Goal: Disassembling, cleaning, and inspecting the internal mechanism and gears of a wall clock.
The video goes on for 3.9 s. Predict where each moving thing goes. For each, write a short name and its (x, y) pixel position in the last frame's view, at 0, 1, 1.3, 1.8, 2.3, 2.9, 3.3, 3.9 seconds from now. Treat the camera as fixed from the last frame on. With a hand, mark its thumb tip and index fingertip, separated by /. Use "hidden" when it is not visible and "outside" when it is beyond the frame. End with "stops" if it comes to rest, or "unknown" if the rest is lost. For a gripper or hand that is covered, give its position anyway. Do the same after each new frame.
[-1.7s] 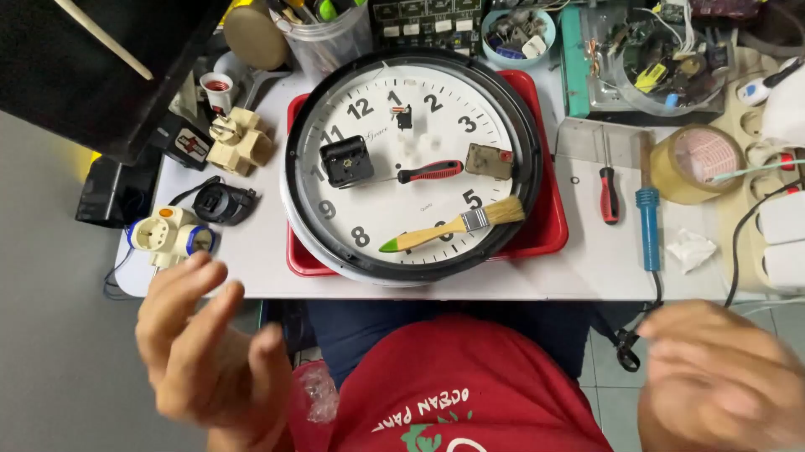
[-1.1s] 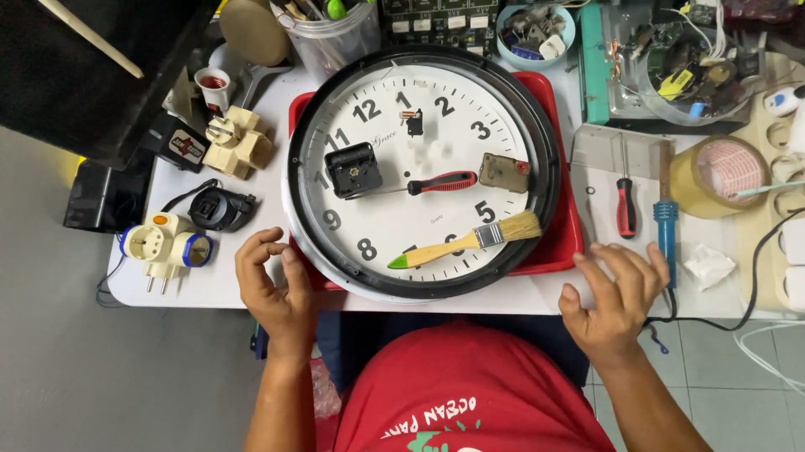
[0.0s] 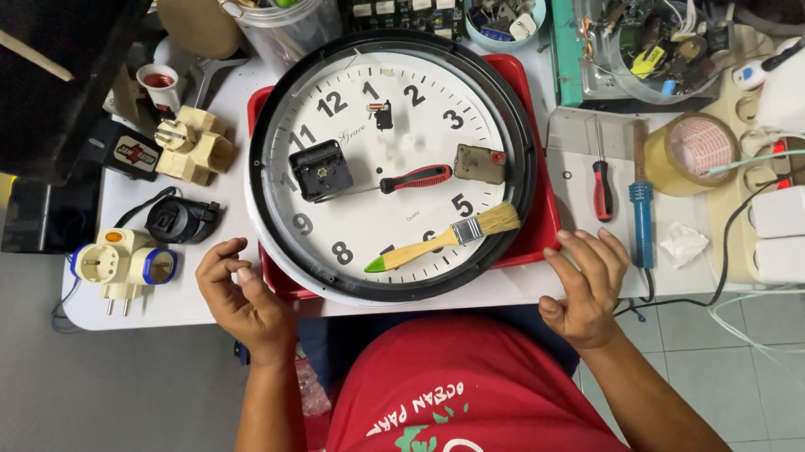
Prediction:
left hand: (238, 269)/(244, 272) (239, 268)/(252, 273) (238, 265)/(253, 264) (247, 282)/(261, 298) (249, 276)/(270, 294) (222, 273)/(240, 271) (230, 189)/(229, 205) (317, 202)/(287, 138)
right hand: (539, 305)/(544, 251) (564, 287)/(560, 237) (570, 261)/(574, 218) (576, 247)/(597, 198) (577, 248)/(615, 202) (563, 123)/(590, 66) (503, 100)/(501, 90) (416, 125)/(406, 108)

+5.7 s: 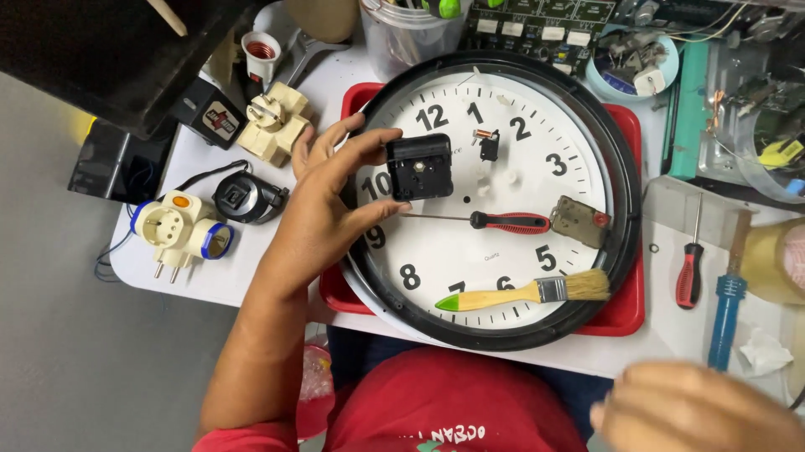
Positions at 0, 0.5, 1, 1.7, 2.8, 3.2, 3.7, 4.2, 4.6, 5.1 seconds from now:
black square clock movement housing: (419, 167) (417, 173) (418, 174) (425, 179) (430, 184) stops
small black circuit module with copper coil: (487, 143) (487, 143) (487, 143) (487, 143) (492, 141) (485, 146) (464, 168) (460, 160) (449, 143) (445, 115)
left hand: (406, 209)/(395, 135) (404, 214)/(397, 148) (408, 214)/(400, 150) (412, 218)/(406, 153) (419, 227)/(412, 159) (420, 222)/(412, 150) (456, 180)/(448, 154) (450, 178)/(436, 163) (438, 161)/(420, 146) (436, 142)/(413, 126)

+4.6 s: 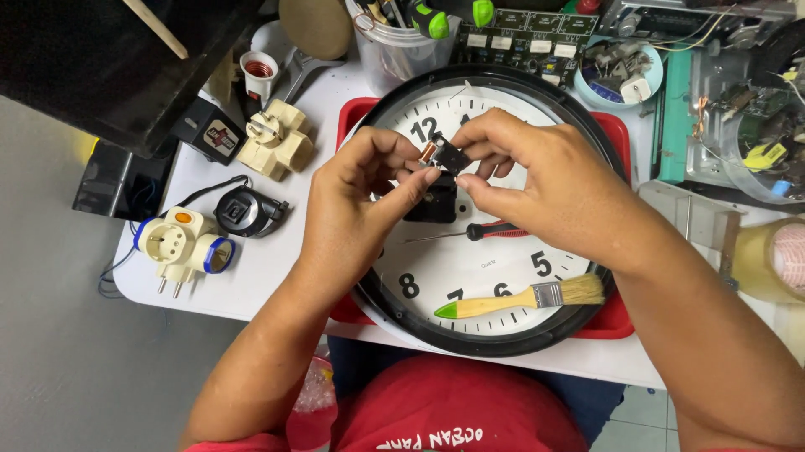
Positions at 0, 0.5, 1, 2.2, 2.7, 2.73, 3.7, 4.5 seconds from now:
small black circuit module with copper coil: (445, 156) (441, 129) (431, 132) (430, 171) (447, 182) (448, 182) (442, 174) (439, 174)
wooden paintbrush with green tip: (521, 299) (521, 299) (521, 299) (521, 299) (513, 296) (513, 295) (596, 184) (590, 186)
left hand: (435, 174)/(417, 159) (433, 155)/(410, 141) (427, 164)/(403, 146) (431, 199)/(420, 154) (446, 213)/(439, 169) (447, 213)/(441, 169) (449, 201)/(446, 159) (450, 199)/(445, 160)
right hand: (463, 183)/(461, 152) (448, 159)/(447, 127) (440, 153)/(446, 127) (461, 189)/(458, 153) (508, 309)/(521, 310) (508, 308)/(522, 311) (597, 191)/(593, 171) (581, 192)/(579, 175)

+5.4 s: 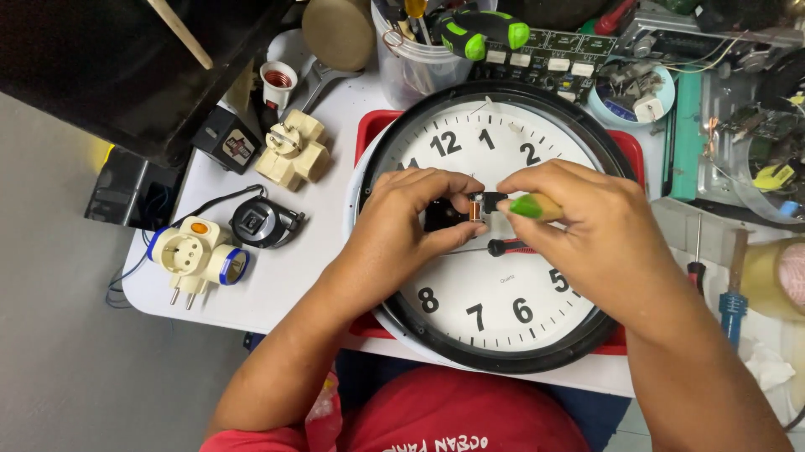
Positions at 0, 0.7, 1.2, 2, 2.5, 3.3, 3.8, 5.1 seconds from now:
small black circuit module with copper coil: (483, 205) (477, 211) (477, 211) (455, 190) (461, 174) (513, 173) (497, 170) (499, 162)
wooden paintbrush with green tip: (543, 207) (517, 221) (516, 222) (566, 166) (563, 162) (742, 153) (673, 194) (675, 150)
left hand: (486, 230)/(480, 190) (478, 229)/(481, 194) (476, 230)/(482, 195) (455, 214)/(450, 174) (462, 198)/(458, 160) (498, 197)/(509, 155) (491, 196)/(497, 156) (491, 188)/(496, 148)
right hand: (510, 216)/(505, 193) (500, 212)/(489, 208) (494, 210)/(492, 209) (536, 179)/(562, 190) (529, 173)/(565, 183) (787, 163)/(717, 136) (668, 210)/(636, 178) (650, 160)/(641, 136)

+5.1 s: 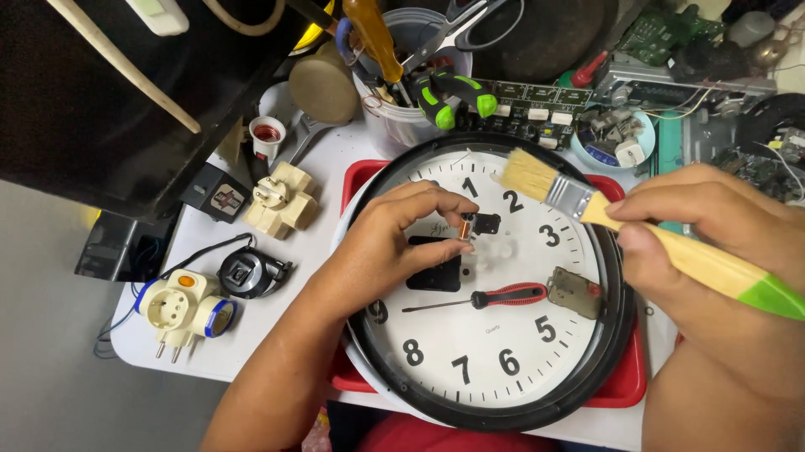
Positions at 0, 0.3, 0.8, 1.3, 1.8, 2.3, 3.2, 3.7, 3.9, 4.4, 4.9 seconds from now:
small black circuit module with copper coil: (478, 225) (477, 226) (485, 234) (490, 231) (496, 220) (492, 216) (497, 274) (511, 267) (495, 217) (480, 213) (478, 212)
wooden paintbrush with green tip: (642, 231) (646, 256) (678, 223) (568, 254) (566, 239) (562, 233) (595, 308) (612, 291) (573, 234) (548, 220) (545, 218)
left hand: (471, 250)/(474, 211) (472, 251)/(476, 212) (475, 263)/(477, 219) (480, 261)/(484, 215) (479, 263)/(482, 204) (473, 248)/(481, 233) (477, 312)/(492, 260) (479, 304)/(496, 239) (483, 276)/(484, 184) (479, 249)/(477, 199) (477, 247)/(476, 198)
right hand: (620, 236)/(611, 210) (617, 264)/(631, 224) (671, 239)/(674, 212) (512, 263)/(516, 215) (508, 238)/(505, 207) (504, 235)/(501, 200) (513, 286)/(512, 252) (523, 283)/(520, 235) (507, 235)/(504, 202) (494, 228)/(482, 198) (494, 226)/(482, 197)

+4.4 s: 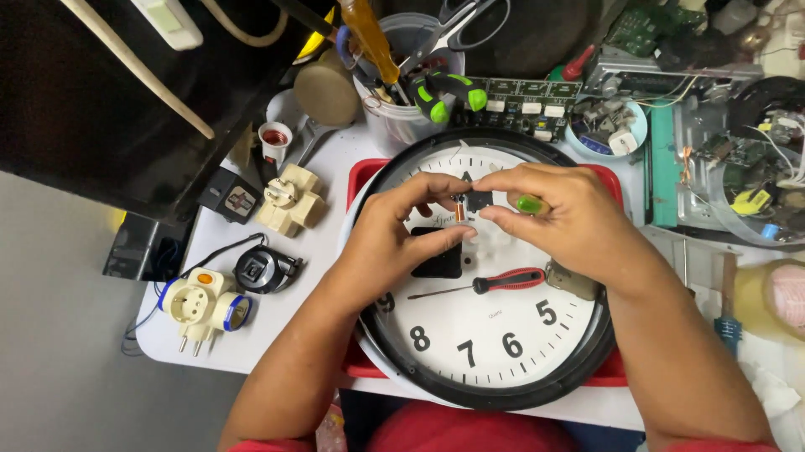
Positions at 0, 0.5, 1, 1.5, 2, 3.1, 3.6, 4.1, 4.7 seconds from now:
wooden paintbrush with green tip: (536, 206) (534, 205) (529, 207) (670, 201) (645, 192) (581, 204) (556, 210) (547, 220) (565, 219)
right hand: (487, 216)/(474, 188) (486, 214)/(474, 188) (482, 214)/(470, 188) (697, 187)/(628, 176) (624, 210)/(621, 178) (550, 210)/(546, 194) (534, 222)/(530, 203) (539, 226)/(528, 215) (550, 231)/(536, 215)

